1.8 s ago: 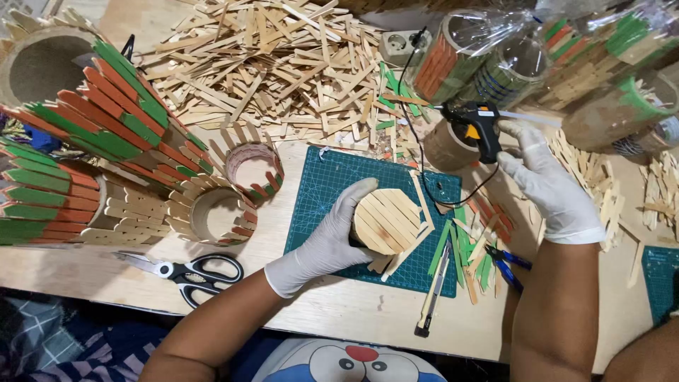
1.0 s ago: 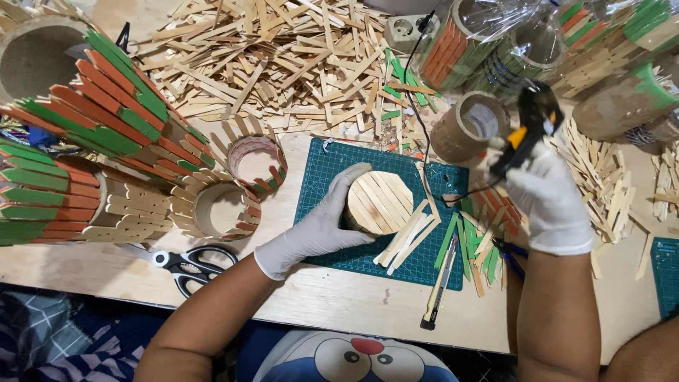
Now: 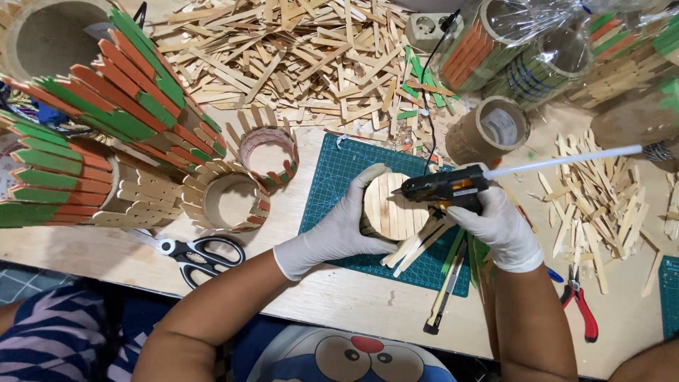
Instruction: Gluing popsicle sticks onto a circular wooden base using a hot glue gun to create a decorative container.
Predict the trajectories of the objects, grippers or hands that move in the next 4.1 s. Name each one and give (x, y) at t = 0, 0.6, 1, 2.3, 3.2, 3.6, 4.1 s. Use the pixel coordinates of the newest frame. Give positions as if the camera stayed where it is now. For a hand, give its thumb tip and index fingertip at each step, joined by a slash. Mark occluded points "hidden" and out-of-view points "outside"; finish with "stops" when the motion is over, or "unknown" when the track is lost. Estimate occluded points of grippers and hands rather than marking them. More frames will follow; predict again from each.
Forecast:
black hot glue gun: (451, 188) (445, 175) (444, 173) (452, 181) (454, 180) (451, 177) (444, 176)
right hand: (445, 206)/(447, 182) (439, 200)/(440, 177) (452, 206)/(440, 161) (469, 215)/(438, 185) (468, 217)/(450, 176) (458, 189)/(460, 164) (461, 210)/(445, 175)

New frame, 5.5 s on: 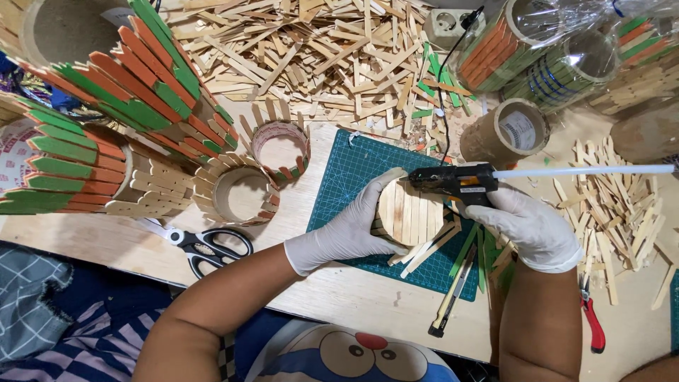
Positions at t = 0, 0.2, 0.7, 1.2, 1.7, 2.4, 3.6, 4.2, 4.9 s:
black hot glue gun: (458, 180) (460, 181) (460, 176) (457, 177) (456, 177) (456, 179) (483, 179) (483, 180) (523, 130)
right hand: (484, 215)/(465, 194) (470, 212)/(456, 184) (457, 201)/(441, 180) (456, 201)/(442, 181) (455, 202)/(445, 196) (455, 203)/(445, 192) (481, 200)/(468, 183) (479, 202)/(467, 189) (521, 143)/(535, 138)

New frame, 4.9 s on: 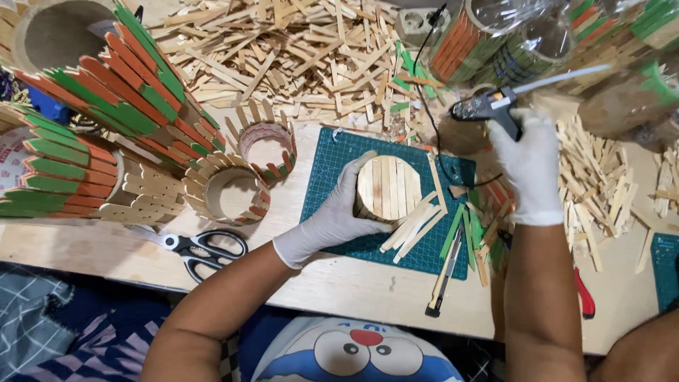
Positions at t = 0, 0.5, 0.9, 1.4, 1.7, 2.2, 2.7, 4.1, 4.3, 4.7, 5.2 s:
plain popsicle stick: hidden hidden (416, 232) (407, 166) (396, 159) (394, 160) (394, 160) (396, 162) stops
right hand: (488, 122)/(501, 116) (428, 217)/(428, 213) (437, 226)/(435, 220) (444, 182)/(429, 167) (426, 176)/(413, 161) (426, 175)/(412, 161) (425, 176)/(411, 163) (427, 176)/(412, 164) (427, 175)/(413, 164) (422, 177)/(406, 163) (427, 176)/(412, 165)

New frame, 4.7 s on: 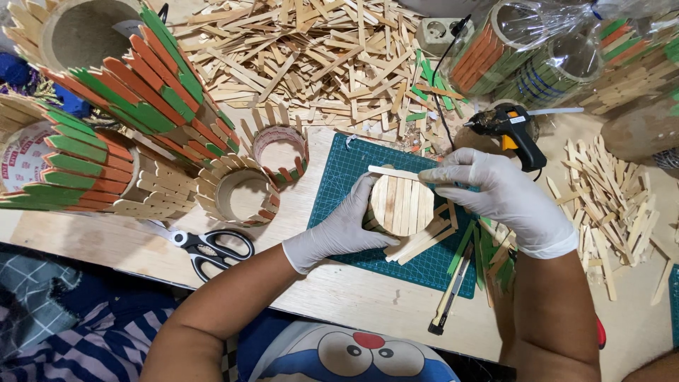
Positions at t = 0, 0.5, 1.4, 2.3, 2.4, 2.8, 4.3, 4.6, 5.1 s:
black hot glue gun: (508, 127) (508, 127) (508, 127) (508, 127) (508, 127) (508, 127) (507, 125) (514, 124) (471, 197)
plain popsicle stick: (411, 176) (414, 177) (426, 180) (425, 179) (425, 179) (425, 181) (428, 185) (419, 177) (422, 182)
right hand: (437, 194)/(420, 178) (441, 192)/(426, 180) (452, 194)/(439, 180) (450, 195)/(437, 181) (451, 197)/(438, 182) (444, 195)/(436, 182) (522, 150)/(516, 145) (534, 151)/(531, 133) (469, 229)/(470, 185)

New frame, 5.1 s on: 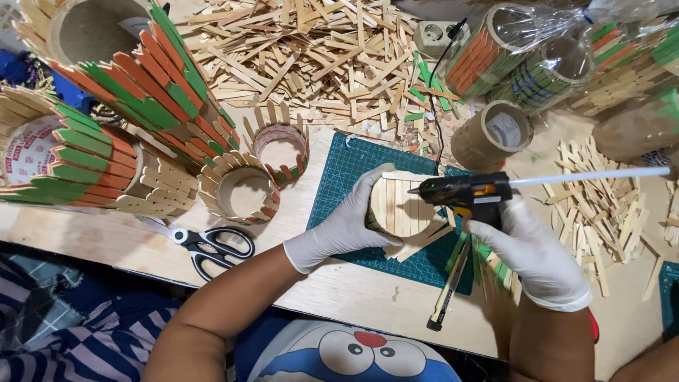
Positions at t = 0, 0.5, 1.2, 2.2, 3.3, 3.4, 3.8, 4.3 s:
black hot glue gun: (469, 193) (457, 195) (469, 185) (501, 149) stops
round stick container with flat wooden base: (401, 206) (400, 209) (401, 206) (401, 202) (355, 227) (356, 230) (352, 251) (352, 251)
plain popsicle stick: (422, 177) (421, 179) (418, 176) (418, 193) (369, 217) (370, 218) (362, 220) (362, 220)
left hand: (399, 245)/(387, 166) (398, 249)/(390, 169) (398, 244)/(388, 168) (386, 217)/(380, 173) (368, 266)/(334, 190) (366, 272)/(325, 190) (269, 371)/(274, 364) outside/(229, 379)
right hand: (467, 224)/(467, 181) (463, 227)/(455, 193) (472, 217)/(466, 177) (310, 328)/(294, 317) (478, 350)/(472, 339) (486, 358)/(478, 345) (261, 364)/(246, 354) (223, 298)/(223, 284)

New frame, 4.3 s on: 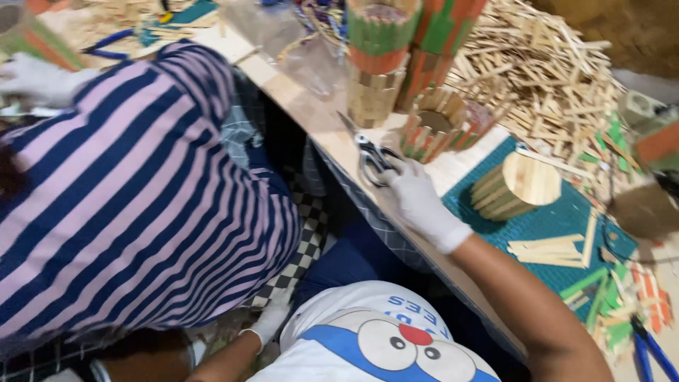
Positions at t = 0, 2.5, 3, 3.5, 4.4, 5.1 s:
black hot glue gun: (671, 183) (671, 183) (671, 183) outside outside (582, 239)
round stick container with flat wooden base: (518, 185) (518, 185) (518, 185) (518, 185) (541, 187) (543, 179)
plain popsicle stick: (555, 163) (555, 163) (555, 163) (555, 163) (591, 166) (591, 151)
right hand: (376, 188)/(378, 181) (477, 380)/(422, 328) outside outside outside (567, 253)/(596, 242)

